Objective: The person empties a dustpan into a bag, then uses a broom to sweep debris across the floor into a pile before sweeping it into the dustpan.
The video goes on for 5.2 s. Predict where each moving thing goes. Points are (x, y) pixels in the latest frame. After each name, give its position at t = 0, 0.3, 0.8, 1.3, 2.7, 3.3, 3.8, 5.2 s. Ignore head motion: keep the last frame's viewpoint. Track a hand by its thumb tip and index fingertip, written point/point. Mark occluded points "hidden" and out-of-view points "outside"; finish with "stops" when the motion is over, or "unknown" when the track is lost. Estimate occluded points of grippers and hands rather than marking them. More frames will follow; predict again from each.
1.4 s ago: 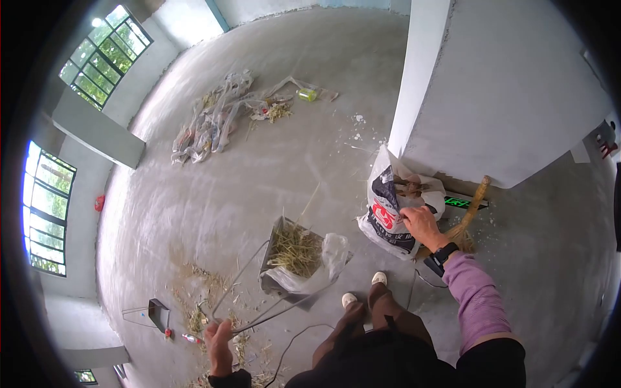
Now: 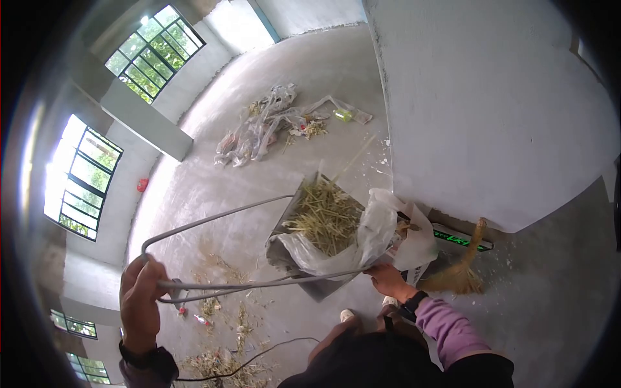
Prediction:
long-handled gray metal dustpan: (320, 238) (308, 240) (302, 220) (280, 192) (270, 205) (316, 195) (316, 201) (307, 214)
white printed woven sack: (409, 236) (409, 236) (398, 221) (389, 213) (346, 219) (380, 248) (381, 252) (372, 239)
long thin pale stick: (354, 159) (352, 163) (342, 150) (315, 132) hidden (360, 163) (364, 171) (354, 189)
left hand: (147, 263)/(157, 269) (137, 236)/(144, 252) (147, 210)/(148, 231) (175, 204)/(174, 218) (196, 225)/(189, 236) (249, 234)/(232, 233) (219, 253)/(203, 247) (222, 295)/(204, 276)
right hand: (375, 278)/(367, 273) (397, 271)/(398, 267) (405, 230)/(425, 223) (395, 230)/(413, 225) (369, 225)/(373, 227) (392, 224)/(390, 227) (394, 219)/(393, 222) (397, 204)/(399, 206)

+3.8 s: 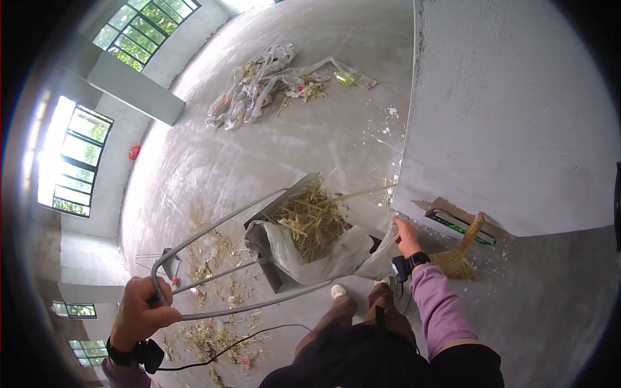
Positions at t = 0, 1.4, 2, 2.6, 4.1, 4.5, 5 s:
long-handled gray metal dustpan: (296, 233) (285, 246) (299, 251) (300, 244) (281, 255) (278, 254) (289, 246)
white printed woven sack: (376, 252) (367, 240) (371, 246) (373, 249) (365, 246) (365, 245) (377, 243)
long thin pale stick: (367, 192) (350, 212) (352, 225) (362, 229) (336, 239) (330, 238) (357, 228)
left hand: (178, 316)/(160, 308) (192, 359)/(169, 341) (163, 329)/(141, 310) (172, 333)/(148, 314) (193, 371)/(168, 354) (193, 363)/(168, 346) (200, 340)/(178, 324)
right hand: (395, 219)/(393, 221) (402, 206)/(403, 207) (395, 220)/(399, 218) (405, 228)/(408, 224) (374, 212)/(379, 215) (370, 218)/(371, 211) (381, 231)/(381, 230)

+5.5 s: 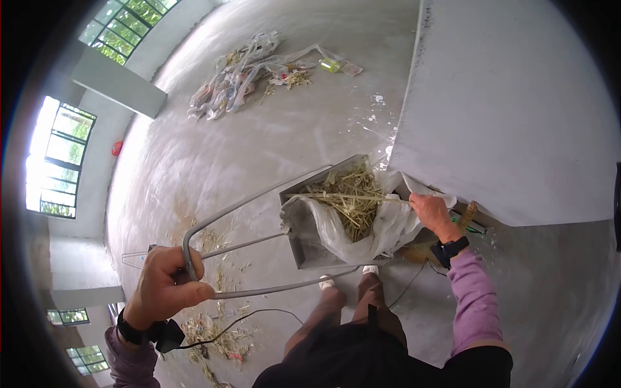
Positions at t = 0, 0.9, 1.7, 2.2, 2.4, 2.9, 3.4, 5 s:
white printed woven sack: (408, 201) (408, 201) (408, 201) (408, 201) (408, 201) (408, 201) (396, 187) hidden
long thin pale stick: (364, 198) (492, 199) (463, 180) (449, 188) (439, 193) (444, 190) hidden hidden
left hand: (211, 294)/(188, 283) (214, 278)/(197, 272) (218, 284)/(202, 279) (220, 286)/(205, 281) (219, 287)/(205, 283) (219, 283)/(204, 279) (223, 279)/(208, 274) unknown
right hand: (414, 203)/(417, 201) (514, 203)/(514, 205) (482, 179)/(481, 179) (460, 188)/(460, 190) (448, 189)/(448, 191) (455, 189)/(456, 191) (434, 189)/(434, 190) unknown

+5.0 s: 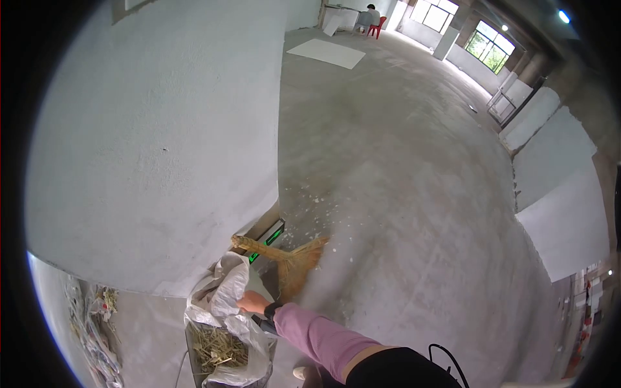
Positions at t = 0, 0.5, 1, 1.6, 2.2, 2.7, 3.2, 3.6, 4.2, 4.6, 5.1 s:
white printed woven sack: hidden hidden (233, 359) (222, 365) outside outside (211, 379) outside outside outside outside

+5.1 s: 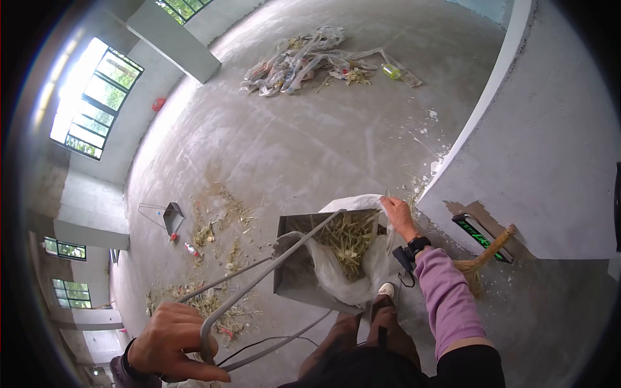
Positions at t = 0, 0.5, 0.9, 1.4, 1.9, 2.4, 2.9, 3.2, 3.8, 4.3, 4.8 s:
long-handled gray metal dustpan: (322, 260) (367, 265) (393, 262) (401, 263) (408, 272) (420, 267) (435, 283) (421, 287) (416, 320) (397, 327) (424, 329)
white printed woven sack: (374, 223) (393, 233) (403, 232) (431, 232) (449, 238) (444, 236) (443, 242) (450, 251) (433, 264) (427, 269) (447, 277)
left hand: (230, 377)/(204, 357) (246, 236)/(233, 249) (242, 167)/(234, 200) (227, 131)/(223, 163) (231, 121)/(220, 153) (272, 133)/(267, 155) (298, 166)/(281, 210) (256, 164)/(243, 212) (291, 202)/(263, 251) (257, 240)/(240, 287) (264, 243)/(243, 307)
right hand: (383, 198)/(386, 205) (408, 233)/(407, 227) (419, 242)/(416, 240) (440, 256)/(435, 254) (442, 271)/(441, 267) (444, 261)/(443, 259) (445, 266)/(444, 265) (440, 273)/(439, 272) (428, 277)/(427, 277) (425, 277)/(424, 277) (446, 269)/(442, 271)

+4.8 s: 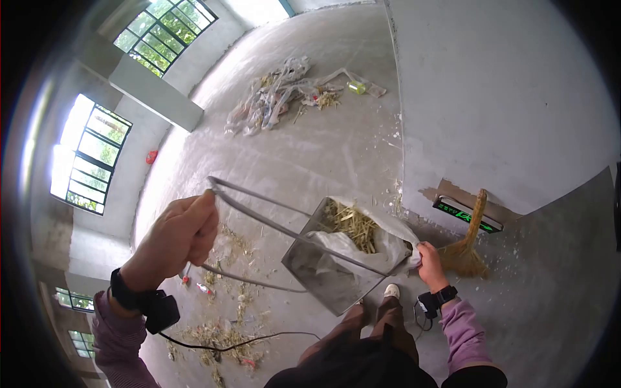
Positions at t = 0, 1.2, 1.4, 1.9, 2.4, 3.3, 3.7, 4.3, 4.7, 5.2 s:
long-handled gray metal dustpan: (338, 258) (382, 247) (387, 243) (380, 255) (377, 252) (340, 250) (346, 255) (337, 243) (355, 252) (358, 273)
white printed woven sack: (386, 233) (413, 230) (413, 229) (408, 231) (398, 226) (393, 231) (390, 231) (394, 227) (389, 226) (386, 233)
left hand: (210, 190)/(201, 228) (251, 197)/(239, 239) (216, 196)/(211, 247) (202, 177)/(191, 225) (203, 221)/(188, 277) (210, 200)/(196, 239) (210, 236)/(198, 273) (212, 331)/(217, 326) (286, 317)/(264, 302) (248, 140)/(230, 168)
right hand: (418, 244)/(415, 247) (439, 238)/(437, 241) (433, 237)/(432, 237) (429, 240)/(430, 242) (416, 234)/(419, 237) (417, 221)/(414, 225) (415, 222)/(413, 226) (415, 218)/(411, 222) (406, 223)/(402, 225) (412, 265)/(413, 255)

